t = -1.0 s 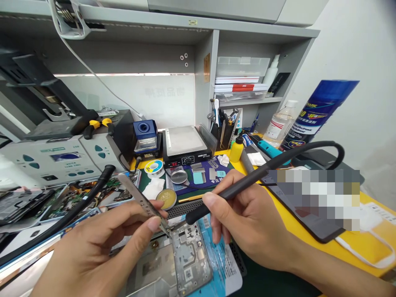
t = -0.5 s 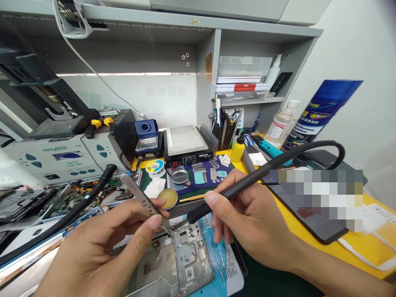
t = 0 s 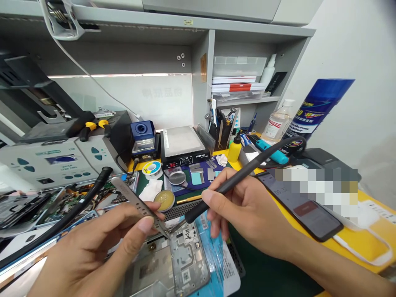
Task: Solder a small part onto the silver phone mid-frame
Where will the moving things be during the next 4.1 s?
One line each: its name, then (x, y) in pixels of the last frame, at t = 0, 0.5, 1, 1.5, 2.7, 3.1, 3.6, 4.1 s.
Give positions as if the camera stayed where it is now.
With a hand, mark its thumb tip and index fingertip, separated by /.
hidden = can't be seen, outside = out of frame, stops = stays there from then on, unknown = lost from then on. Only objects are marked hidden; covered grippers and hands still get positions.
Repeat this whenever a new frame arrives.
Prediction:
silver metal tweezers: (144, 206) (144, 205) (150, 203) stops
black soldering iron: (228, 186) (234, 187) (243, 201) (246, 201) (245, 196) (245, 193) (243, 190) (240, 190)
right hand: (196, 202)/(212, 199) (207, 205)/(210, 201) (207, 223)/(204, 219) (207, 225)/(204, 220) (208, 223)/(207, 218) (206, 216)/(208, 216) (205, 210)/(209, 213) (205, 209)/(210, 213)

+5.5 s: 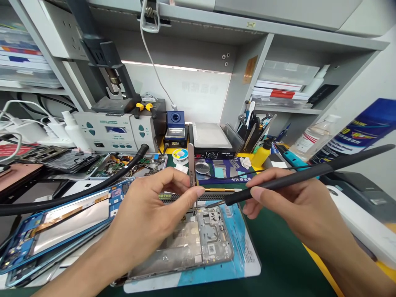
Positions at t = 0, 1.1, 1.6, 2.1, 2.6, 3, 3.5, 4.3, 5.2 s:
silver metal tweezers: (193, 177) (195, 178) (197, 180) (197, 179) (198, 179) (199, 179) (196, 177) (186, 172) (181, 174)
black soldering iron: (283, 181) (283, 186) (286, 196) (287, 202) (288, 206) (289, 208) (288, 209) (280, 220) (269, 229)
left hand: (200, 188)/(192, 193) (203, 187)/(195, 192) (206, 188)/(200, 196) (206, 190)/(199, 195) (206, 189)/(199, 194) (208, 190)/(201, 194) (206, 187)/(197, 193) (199, 182)/(190, 191) (188, 181)/(185, 194)
right hand: (245, 184)/(247, 188) (247, 193)/(248, 196) (241, 208)/(239, 201) (243, 209)/(240, 207) (244, 215)/(242, 211) (247, 217)/(243, 212) (247, 215)/(243, 212) (250, 221)/(243, 222) (260, 226)/(244, 231)

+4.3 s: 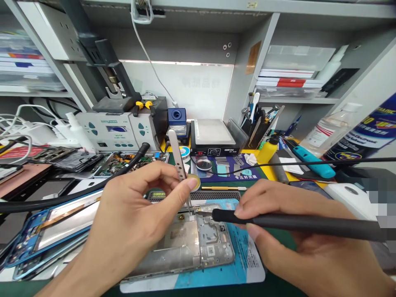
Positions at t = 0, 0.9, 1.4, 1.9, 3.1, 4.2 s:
silver metal tweezers: (181, 170) (177, 172) (176, 173) (174, 173) stops
black soldering iron: (286, 223) (272, 233) (268, 227) hidden (247, 185) (256, 187)
left hand: (195, 180)/(185, 190) (184, 179)/(180, 193) (181, 179)/(178, 193) stops
right hand: (251, 223)/(242, 224) (263, 228)/(243, 235) (259, 228)/(242, 229) unknown

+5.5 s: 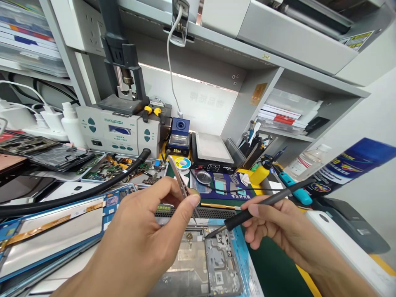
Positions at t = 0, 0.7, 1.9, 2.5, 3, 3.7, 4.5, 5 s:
silver metal tweezers: (183, 189) (180, 188) (177, 185) (173, 182) (172, 182) (175, 185) (173, 184) (173, 183)
black soldering iron: (257, 208) (258, 206) (267, 207) (280, 242) (275, 239) (274, 236) stops
left hand: (197, 195)/(190, 205) (196, 194)/(189, 209) (195, 191)/(188, 206) (189, 191)/(185, 204) stops
right hand: (245, 205)/(243, 212) (247, 202)/(247, 212) (259, 204)/(254, 206) (269, 241)/(264, 237) (263, 237)/(259, 235) (264, 233)/(261, 231) (266, 232)/(264, 232) (267, 233)/(265, 233)

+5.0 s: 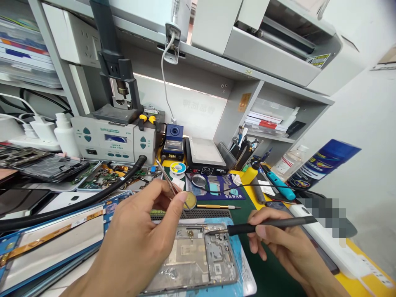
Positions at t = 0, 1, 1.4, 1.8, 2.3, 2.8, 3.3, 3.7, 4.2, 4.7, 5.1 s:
silver metal tweezers: (171, 186) (172, 187) (172, 187) (172, 187) (172, 187) (171, 186) (169, 186) (165, 182) (169, 188) (165, 202) (151, 204)
black soldering iron: (262, 226) (263, 226) (263, 226) (263, 227) (263, 228) (265, 227) (257, 217) (256, 215) (252, 212) (253, 217) (254, 222)
left hand: (186, 193)/(182, 204) (186, 195)/(184, 206) (189, 193)/(185, 205) (186, 195)/(183, 208) (187, 195)/(183, 206) (186, 193)/(183, 205) (186, 192)/(180, 207) (187, 191)/(170, 210) (189, 196)/(169, 220) (197, 209)/(184, 211) (187, 207)/(175, 212)
right hand: (255, 225)/(253, 225) (254, 227)/(253, 225) (255, 229)/(253, 225) (256, 229)/(254, 226) (256, 229)/(254, 226) (257, 229)/(254, 226) (252, 209)/(251, 218) (247, 202)/(248, 223) (246, 200)/(240, 206) (254, 210)/(243, 206) (259, 215)/(247, 208)

